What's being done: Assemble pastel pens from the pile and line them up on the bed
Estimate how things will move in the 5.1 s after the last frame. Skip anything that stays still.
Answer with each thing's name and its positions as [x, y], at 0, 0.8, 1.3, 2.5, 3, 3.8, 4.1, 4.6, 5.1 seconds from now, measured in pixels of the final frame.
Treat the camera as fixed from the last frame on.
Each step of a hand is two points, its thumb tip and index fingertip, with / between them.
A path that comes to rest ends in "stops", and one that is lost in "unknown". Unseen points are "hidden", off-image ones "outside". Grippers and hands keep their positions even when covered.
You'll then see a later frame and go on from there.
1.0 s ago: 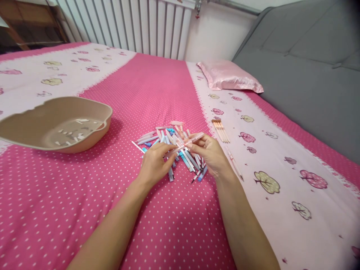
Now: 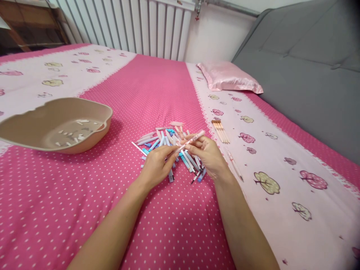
right hand: [183, 146]/[186, 138] [181, 143]/[188, 144] [184, 145]/[184, 133] [180, 145]/[184, 144] [184, 144]/[183, 132] [182, 145]/[184, 137] [183, 146]/[182, 130] [182, 147]/[183, 135] [183, 143]/[182, 131]

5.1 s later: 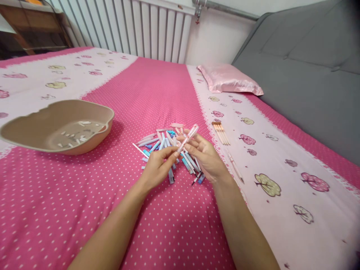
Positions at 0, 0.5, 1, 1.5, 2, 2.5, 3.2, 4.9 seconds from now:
pale pink pen: [185, 142] [184, 143] [182, 145] [182, 148] [182, 150] [181, 151] [162, 137] hidden
left hand: [180, 153]/[185, 153] [182, 155]/[184, 156] [184, 158]/[179, 158] [182, 154]/[185, 160] [183, 157]/[182, 170] [186, 161]/[180, 172] [172, 144]/[172, 148] [81, 230]/[71, 201]
right hand: [183, 145]/[183, 132] [182, 147]/[182, 137] [180, 149]/[181, 140] [181, 148]/[181, 138] [180, 152]/[176, 139] [179, 153]/[177, 142] [173, 161]/[174, 156] unknown

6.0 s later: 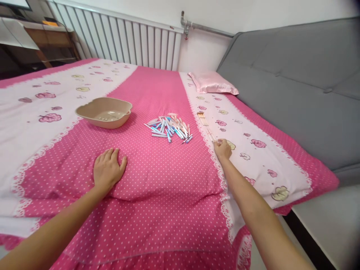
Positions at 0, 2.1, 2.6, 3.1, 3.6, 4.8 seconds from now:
translucent pink pen grip section: hidden hidden hidden hidden [190, 125] [172, 121]
left hand: [125, 157]/[118, 149] [124, 156]/[117, 149] [133, 146]/[129, 141] [163, 120]/[165, 118] [163, 123]/[165, 121] [173, 119]/[174, 124]
right hand: [216, 142]/[219, 140] [299, 160]/[307, 158] [209, 120]/[215, 117] [185, 117]/[187, 110] [190, 124]/[190, 123] [175, 124]/[172, 124]

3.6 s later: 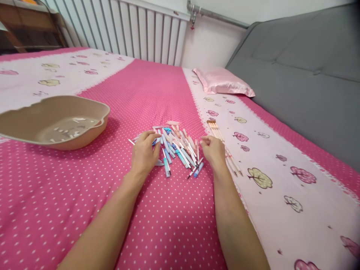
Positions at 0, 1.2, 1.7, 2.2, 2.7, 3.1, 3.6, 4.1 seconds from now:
translucent pink pen grip section: [201, 142] [174, 144] [171, 142] [173, 145] [179, 150] stops
white pen refill: [198, 151] hidden [196, 147] [191, 134] [198, 122] [197, 123] [190, 126] [186, 128]
left hand: [159, 142]/[162, 137] [176, 142]/[178, 148] [175, 145]/[173, 144] [177, 148]/[175, 147] [181, 152]/[182, 151] stops
right hand: [202, 142]/[200, 139] [178, 149]/[174, 147] [193, 154]/[194, 151] [193, 143]/[191, 135] [191, 131]/[198, 113] [191, 132]/[212, 102] [184, 137]/[198, 106] [183, 141]/[190, 110]

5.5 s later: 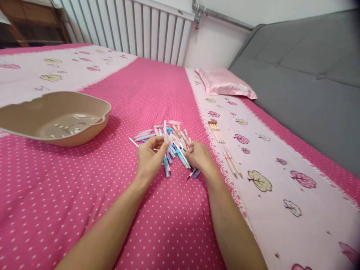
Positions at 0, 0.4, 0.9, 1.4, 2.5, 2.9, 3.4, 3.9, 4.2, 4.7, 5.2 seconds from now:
translucent pink pen grip section: [166, 140] [168, 141] [169, 141] [176, 151] [180, 153] stops
white pen refill: [165, 129] [168, 131] [169, 131] [179, 140] [184, 143] hidden hidden hidden hidden hidden hidden
pale pink pen barrel: [190, 143] [189, 141] [188, 141] [196, 125] [190, 126] [187, 129] stops
left hand: [171, 142]/[169, 141] [173, 143]/[171, 143] [173, 144]/[172, 143] [179, 151]/[178, 152] [183, 156]/[184, 157] [183, 154]/[184, 157] [183, 153]/[183, 158] [184, 153]/[183, 158] [183, 153]/[182, 158] [182, 154]/[183, 156] [184, 156]/[179, 157]
right hand: [188, 153]/[187, 148] [192, 147]/[187, 147] [186, 150]/[183, 144] [191, 133]/[192, 131] [186, 135]/[186, 132] [183, 137]/[183, 135] [184, 137]/[182, 134] [183, 138]/[181, 135] [181, 140]/[180, 135] [180, 141]/[182, 137] [178, 145]/[184, 139]

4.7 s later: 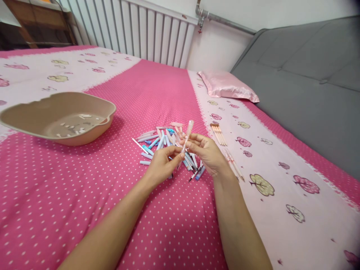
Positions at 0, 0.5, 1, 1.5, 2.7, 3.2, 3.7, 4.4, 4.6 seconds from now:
right hand: [184, 142]/[185, 139] [182, 146]/[187, 140] [182, 143]/[182, 136] [184, 143]/[183, 134] [183, 144]/[183, 134] [183, 142]/[182, 134] stops

